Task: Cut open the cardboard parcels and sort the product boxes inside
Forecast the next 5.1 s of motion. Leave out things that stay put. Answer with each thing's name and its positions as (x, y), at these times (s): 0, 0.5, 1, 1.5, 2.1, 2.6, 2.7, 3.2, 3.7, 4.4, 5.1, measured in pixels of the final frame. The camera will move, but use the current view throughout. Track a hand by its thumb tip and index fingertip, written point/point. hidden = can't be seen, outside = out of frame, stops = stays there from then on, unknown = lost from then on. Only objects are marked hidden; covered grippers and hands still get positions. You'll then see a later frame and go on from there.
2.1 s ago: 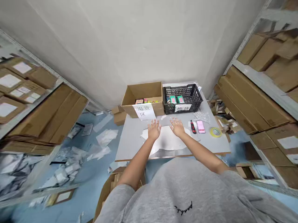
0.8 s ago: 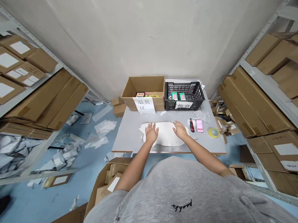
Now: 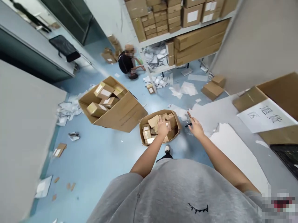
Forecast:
wide cardboard parcel with white label: (167, 126) (167, 126) (164, 126) (171, 117) (234, 141) (237, 145) (234, 145) stops
narrow cardboard parcel with white label: (154, 121) (154, 121) (154, 121) (154, 121) (154, 121) (154, 121) (154, 121) (154, 121) (155, 120) (173, 109) (214, 118)
left hand: (168, 123)/(163, 116) (156, 125)/(151, 123) (159, 124)/(155, 124) (164, 113)/(162, 110) (232, 132)/(231, 127) (217, 127)/(216, 120) (195, 120)/(194, 115) (150, 122)/(148, 120) (152, 121)/(148, 121) (165, 107)/(162, 105) (207, 112)/(208, 107)
right hand: (189, 126)/(188, 118) (168, 121)/(169, 120) (166, 122)/(170, 119) (178, 118)/(184, 112) (240, 150)/(249, 150) (227, 140)/(233, 136) (205, 130)/(206, 124) (161, 120)/(160, 117) (158, 118)/(160, 115) (181, 112)/(183, 111) (222, 128)/(223, 126)

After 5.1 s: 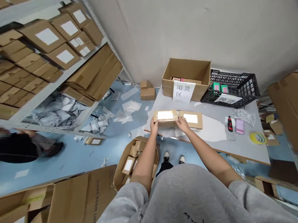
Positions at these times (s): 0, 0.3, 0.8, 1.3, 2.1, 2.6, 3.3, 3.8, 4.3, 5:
wide cardboard parcel with white label: (191, 120) (191, 120) (189, 120) (195, 119) stops
red and black utility knife: (230, 124) (230, 124) (230, 124) (230, 124) (230, 121) (225, 118) (197, 115) (196, 114) (197, 115) (214, 119)
left hand: (157, 120)/(155, 115) (160, 117)/(158, 112) (182, 115)/(180, 110) (196, 116)/(191, 112) (194, 116)/(186, 109) (193, 117)/(184, 109) (190, 115)/(187, 111) stops
right hand: (176, 120)/(175, 117) (175, 121)/(175, 118) (197, 120)/(203, 117) (203, 116)/(204, 112) (221, 122)/(224, 120) (224, 122)/(224, 119) (195, 117)/(192, 115) (192, 116)/(191, 114) (196, 118)/(192, 116) (218, 122)/(211, 119)

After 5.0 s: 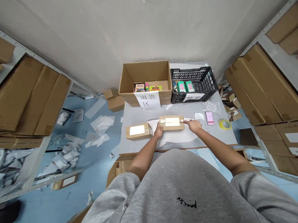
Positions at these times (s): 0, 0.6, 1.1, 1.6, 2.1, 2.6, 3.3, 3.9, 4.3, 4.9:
red and black utility knife: (186, 123) (193, 124) (186, 125) (187, 125) (187, 127) (188, 127) (190, 129) (187, 127) stops
left hand: (163, 124)/(160, 120) (169, 124)/(169, 115) (177, 122)/(177, 115) (179, 123)/(179, 115) stops
right hand: (191, 125)/(184, 122) (191, 122)/(190, 121) (181, 124)/(184, 123) (181, 124)/(184, 123) (183, 123)/(183, 125) (183, 123)/(184, 125) (186, 123)/(186, 126) (184, 123)/(183, 124) stops

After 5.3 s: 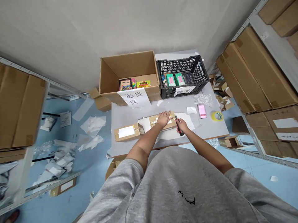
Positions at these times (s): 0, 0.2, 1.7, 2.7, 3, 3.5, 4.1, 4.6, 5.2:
red and black utility knife: (179, 126) (180, 126) (179, 126) (176, 127) (184, 122) (177, 117) (180, 127) (179, 127) (180, 124)
left hand: (172, 118)/(170, 112) (172, 118)/(170, 112) (173, 118)/(170, 112) (174, 118)/(172, 111) (172, 118)/(172, 112) (172, 122)/(171, 117) (174, 128)/(171, 120) (174, 128)/(172, 121) (166, 127)/(166, 112)
right hand: (176, 120)/(176, 122) (176, 120)/(176, 122) (176, 120)/(175, 122) (175, 119)/(174, 122) (179, 117)/(180, 119) (170, 117)/(174, 116) (178, 125)/(176, 120) (177, 125)/(175, 120) (178, 124)/(178, 124)

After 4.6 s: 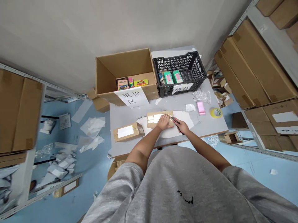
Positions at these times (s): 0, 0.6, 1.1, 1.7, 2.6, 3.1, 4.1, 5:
red and black utility knife: (178, 125) (179, 122) (170, 115) (176, 116) (173, 121) (174, 118) (175, 111) (179, 119)
left hand: (173, 126)/(171, 119) (166, 126)/(164, 110) (160, 113)/(152, 109) (154, 118)/(145, 117) (166, 114)/(165, 109) (168, 114)/(168, 109) (171, 120)/(169, 115) (175, 122)/(171, 116)
right hand: (175, 123)/(174, 118) (177, 122)/(177, 121) (166, 119)/(169, 115) (169, 118)/(174, 117) (172, 116)/(172, 119) unknown

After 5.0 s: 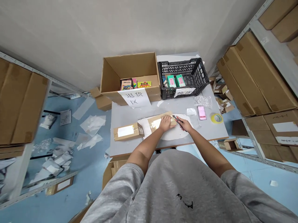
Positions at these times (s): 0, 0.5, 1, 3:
red and black utility knife: (179, 122) (180, 125) (179, 125) (176, 114)
right hand: (177, 122)/(176, 117) (177, 123)/(176, 118) (177, 124)/(176, 120) (170, 116)/(172, 115)

